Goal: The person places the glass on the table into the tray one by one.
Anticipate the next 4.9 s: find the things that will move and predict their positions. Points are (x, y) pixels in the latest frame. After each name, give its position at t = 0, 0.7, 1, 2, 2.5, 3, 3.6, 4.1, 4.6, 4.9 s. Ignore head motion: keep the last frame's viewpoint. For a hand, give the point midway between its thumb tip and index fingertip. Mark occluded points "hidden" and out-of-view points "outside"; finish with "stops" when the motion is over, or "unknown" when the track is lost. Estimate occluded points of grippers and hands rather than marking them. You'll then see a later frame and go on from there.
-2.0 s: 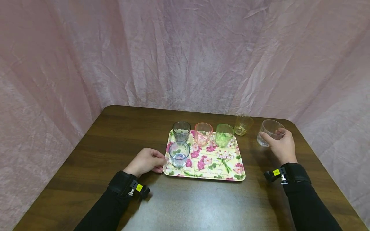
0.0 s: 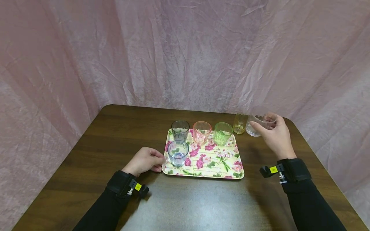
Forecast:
clear glass: (259, 121) (251, 120) (248, 120) (234, 124) (227, 127) (221, 132) (214, 141) (210, 146) (206, 150) (205, 150)
right hand: (258, 119) (250, 117) (246, 117) (230, 122) (224, 126) (218, 132) (211, 139) (206, 145) (202, 149) (201, 150)

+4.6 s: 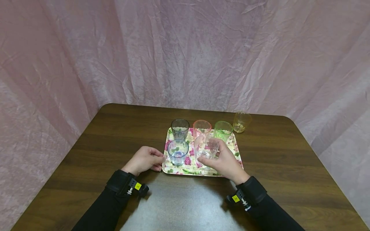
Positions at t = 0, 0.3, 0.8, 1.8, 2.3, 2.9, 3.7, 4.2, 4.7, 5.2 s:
right hand: (202, 148) (201, 149) (201, 150) (204, 148) (207, 145) (214, 137) (231, 132) (241, 132) (248, 134) (252, 134)

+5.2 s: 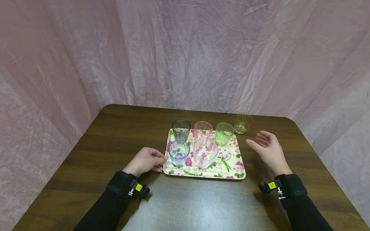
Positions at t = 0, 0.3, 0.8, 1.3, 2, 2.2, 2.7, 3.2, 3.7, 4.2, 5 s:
right hand: (253, 135) (253, 134) (252, 131) (251, 128) (247, 124) (247, 124) (246, 122) (243, 120) (242, 120) (242, 120) (245, 117)

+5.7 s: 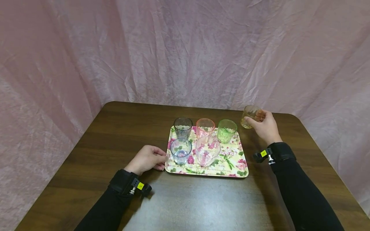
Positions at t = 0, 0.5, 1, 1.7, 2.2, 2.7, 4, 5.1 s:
yellow glass: (250, 117) (249, 116) (248, 115) (248, 117) (247, 121) (246, 126) (245, 142) (236, 152)
right hand: (251, 113) (251, 112) (249, 113) (248, 114) (247, 119) (247, 124) (243, 140) (234, 151)

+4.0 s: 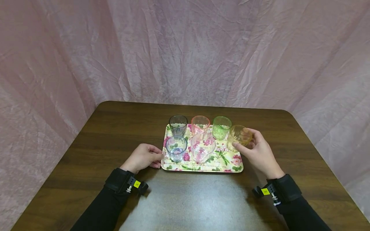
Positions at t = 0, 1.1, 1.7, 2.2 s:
yellow glass: (239, 138) (231, 148) stops
right hand: (237, 137) (228, 147) stops

